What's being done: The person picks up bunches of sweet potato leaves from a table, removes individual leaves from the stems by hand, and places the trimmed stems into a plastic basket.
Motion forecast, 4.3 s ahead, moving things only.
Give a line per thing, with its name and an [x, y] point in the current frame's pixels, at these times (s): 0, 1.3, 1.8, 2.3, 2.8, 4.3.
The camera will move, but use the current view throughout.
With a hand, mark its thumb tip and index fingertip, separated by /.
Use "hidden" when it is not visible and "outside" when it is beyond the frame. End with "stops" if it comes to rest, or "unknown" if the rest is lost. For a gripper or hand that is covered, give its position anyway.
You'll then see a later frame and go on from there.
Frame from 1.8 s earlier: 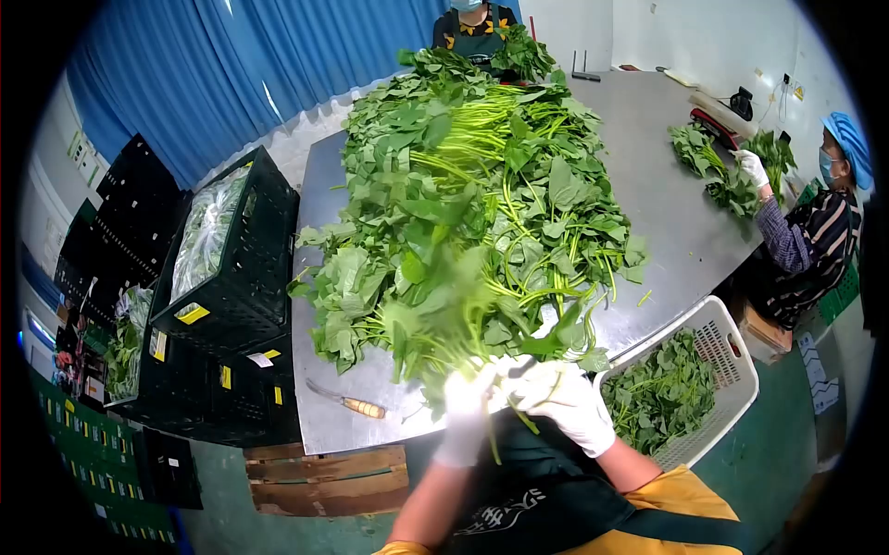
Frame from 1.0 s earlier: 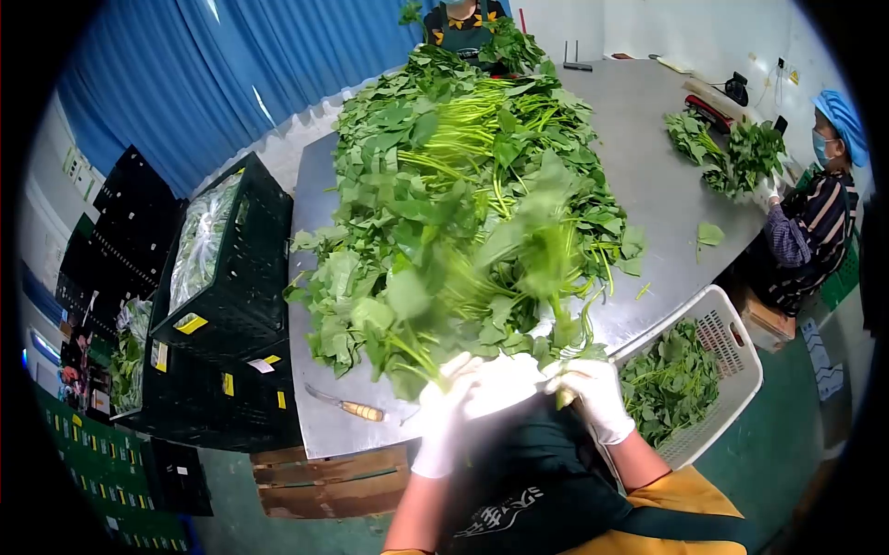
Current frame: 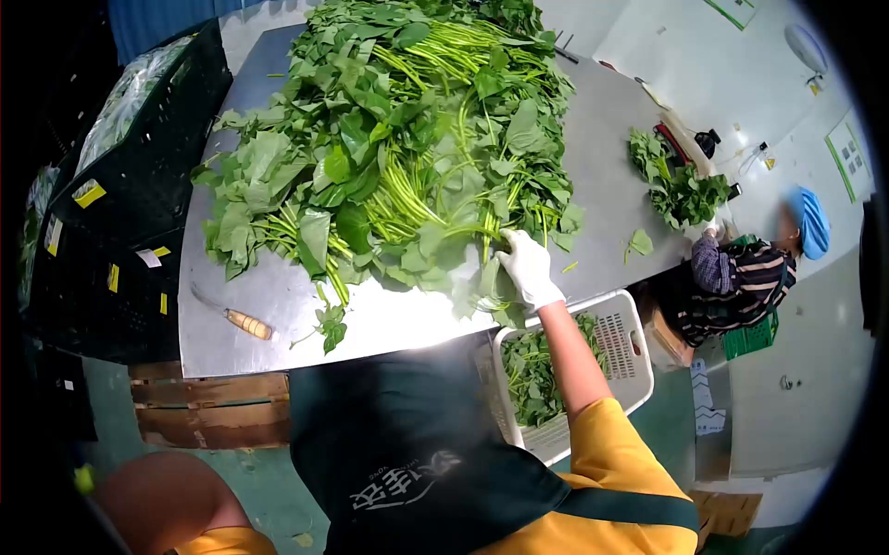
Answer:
bunch of sweet potato leaves: hidden [168, 553] [349, 277] [367, 248] [382, 250] [274, 286]
handful of leafy stems: [479, 222] [491, 193] [419, 240] hidden hidden hidden
right hand: [497, 251]/[502, 232] [495, 273]/[489, 261] [449, 329]/[451, 316] [530, 332]/[522, 329] [463, 311]/[466, 299] [494, 281]/[495, 262]

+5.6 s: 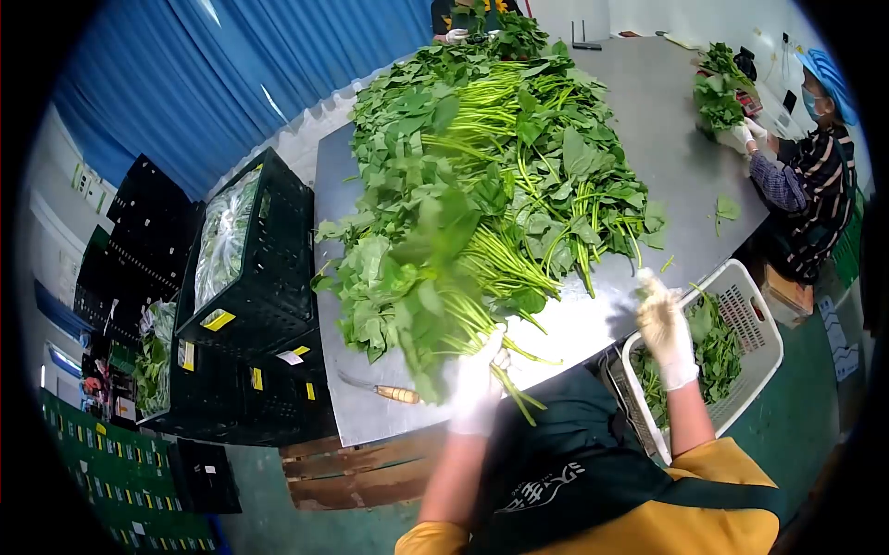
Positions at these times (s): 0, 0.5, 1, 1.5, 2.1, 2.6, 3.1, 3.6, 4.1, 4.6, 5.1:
bunch of sweet potato leaves: [451, 305] [471, 316] [389, 338] [411, 337] [420, 347] [342, 418] [332, 412] [378, 362] [413, 330] [453, 309] [334, 370]
handful of leafy stems: hidden hidden hidden hidden hidden [432, 319] [421, 266] [437, 309] hidden hidden hidden
left hand: [502, 335]/[500, 329] [527, 351]/[526, 347] [453, 346]/[450, 347] [487, 369]/[478, 365] [500, 362]/[492, 361] [367, 395]/[378, 387] [374, 397]/[379, 389] [447, 351]/[441, 337] [486, 343]/[476, 334] [486, 345]/[478, 339] [373, 369]/[368, 356]
right hand: [667, 294]/[643, 281] [536, 367]/[533, 364] [673, 277]/[653, 266] [503, 373]/[496, 359] [537, 358]/[533, 360] [485, 351]/[488, 336] [478, 309]/[471, 323] [497, 356]/[495, 370] [517, 363]/[508, 358] [563, 340]/[544, 336] [663, 279]/[650, 262]

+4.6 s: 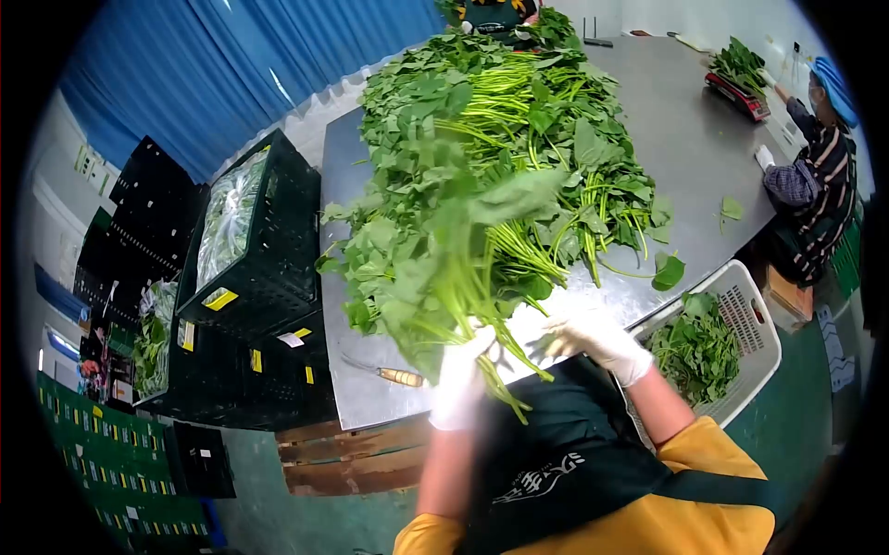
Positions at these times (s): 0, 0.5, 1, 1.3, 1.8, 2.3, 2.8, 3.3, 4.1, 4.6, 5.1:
bunch of sweet potato leaves: [458, 291] [335, 349] [311, 376] [353, 372] [369, 368] [390, 330] [331, 381] [321, 390] [397, 327] [427, 316] [429, 313]
handful of leafy stems: hidden hidden hidden hidden hidden hidden [421, 298] [402, 277] hidden hidden hidden
left hand: [490, 329]/[482, 323] [374, 348]/[370, 336] [367, 377]/[358, 356] [374, 373]/[385, 364] [424, 351]/[426, 340] [474, 342]/[472, 336] [366, 368]/[370, 365] [366, 378]/[372, 375] [456, 330]/[449, 321] [495, 334]/[485, 325] [503, 325]/[495, 313]
right hand: [567, 326]/[548, 322] [666, 273]/[653, 255] [469, 303]/[472, 297] [486, 258]/[480, 261] [499, 328]/[491, 331] [506, 347]/[499, 342] [503, 328]/[501, 312] [484, 281]/[488, 292] [505, 344]/[496, 337] [501, 351]/[505, 337] [537, 326]/[526, 321]

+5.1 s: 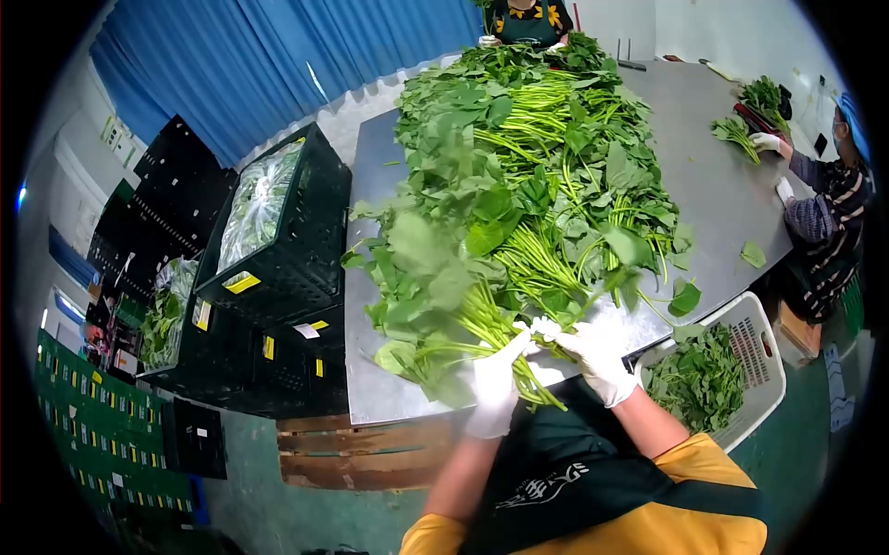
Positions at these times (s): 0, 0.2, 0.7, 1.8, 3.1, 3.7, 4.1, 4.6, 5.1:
bunch of sweet potato leaves: [456, 316] [470, 316] [390, 319] [368, 359] [403, 335] [397, 356] [401, 352] [327, 375] [321, 395]
single leaf with stalk: [618, 261] [668, 302] hidden hidden hidden hidden hidden hidden hidden
left hand: [526, 335]/[519, 323] [545, 339]/[542, 328] [453, 338]/[450, 327] [413, 352]/[414, 345] [462, 341]/[461, 326] [459, 347]/[452, 336] [469, 349]/[455, 339] [387, 359]/[376, 350] [373, 384]/[363, 374]
right hand: [558, 339]/[547, 333] [581, 345]/[574, 335] [705, 293]/[669, 275] [642, 307]/[634, 294] [503, 362]/[495, 371] [534, 333]/[524, 336] [494, 361]/[492, 355] [604, 319]/[580, 304] [463, 297]/[467, 293]

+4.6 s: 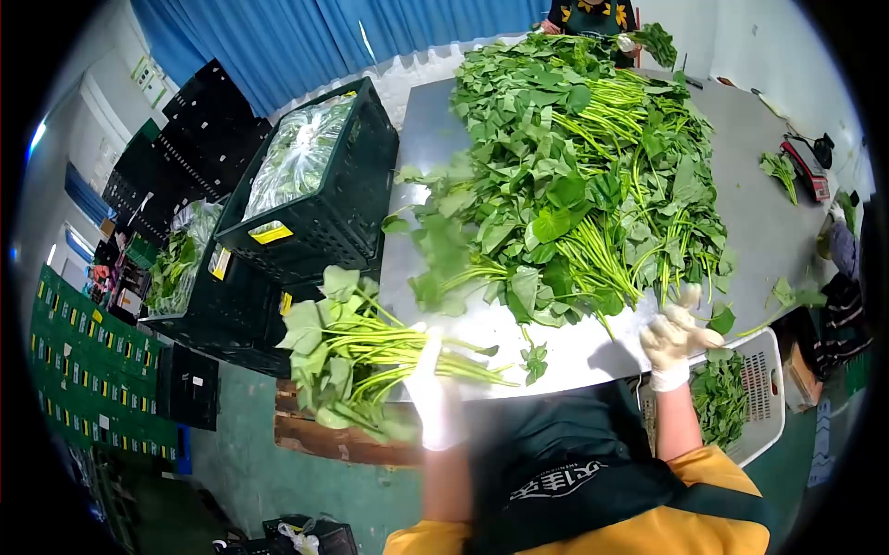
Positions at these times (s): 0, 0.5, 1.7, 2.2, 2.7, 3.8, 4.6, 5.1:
bunch of sweet potato leaves: [368, 350] [357, 371] [508, 305] [468, 317] [457, 331] [535, 297] [441, 307] [425, 328]
handful of leafy stems: hidden hidden hidden [648, 250] [658, 189] hidden hidden hidden
left hand: [441, 339]/[428, 327] [421, 365]/[409, 352] [570, 333]/[563, 318] [505, 327]/[497, 319] [520, 331]/[507, 322] [591, 330]/[581, 316] [503, 311]/[494, 296] [501, 325]/[484, 304]
right hand: [675, 329]/[656, 311] [514, 282]/[519, 278] [612, 350]/[606, 351] [629, 300]/[636, 289] [680, 259]/[674, 257] [589, 355]/[580, 341] [755, 329]/[734, 300] [643, 283]/[642, 283]

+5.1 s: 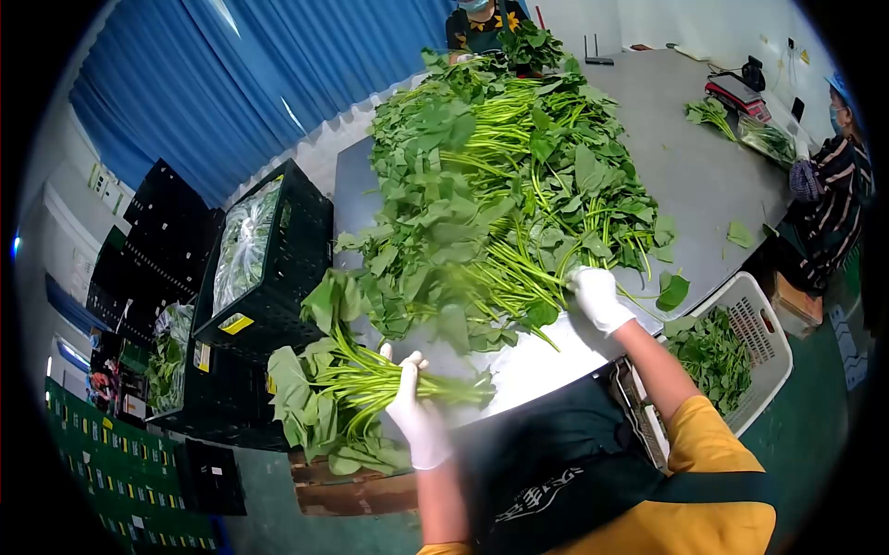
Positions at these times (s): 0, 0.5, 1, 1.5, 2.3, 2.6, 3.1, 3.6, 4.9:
bunch of sweet potato leaves: [350, 382] [409, 363] [465, 341] [414, 342] [425, 345] [446, 344] [391, 352] [379, 377] [389, 352]
handful of leafy stems: [535, 250] [490, 285] hidden hidden hidden hidden hidden hidden hidden
left hand: [413, 366]/[398, 351] [472, 351]/[458, 341] [516, 356]/[503, 340] [470, 357]/[458, 340] [483, 376]/[482, 355] [510, 380]/[505, 355] [460, 369]/[454, 360] [428, 382]/[415, 364] [451, 358]/[445, 345]
right hand: [570, 285]/[570, 284] [534, 358]/[523, 359] [544, 392]/[539, 388] [654, 309]/[643, 301] [516, 356]/[507, 358] [507, 362]/[505, 355] [629, 301]/[618, 296] [564, 306]/[568, 293] [645, 300]/[634, 289]

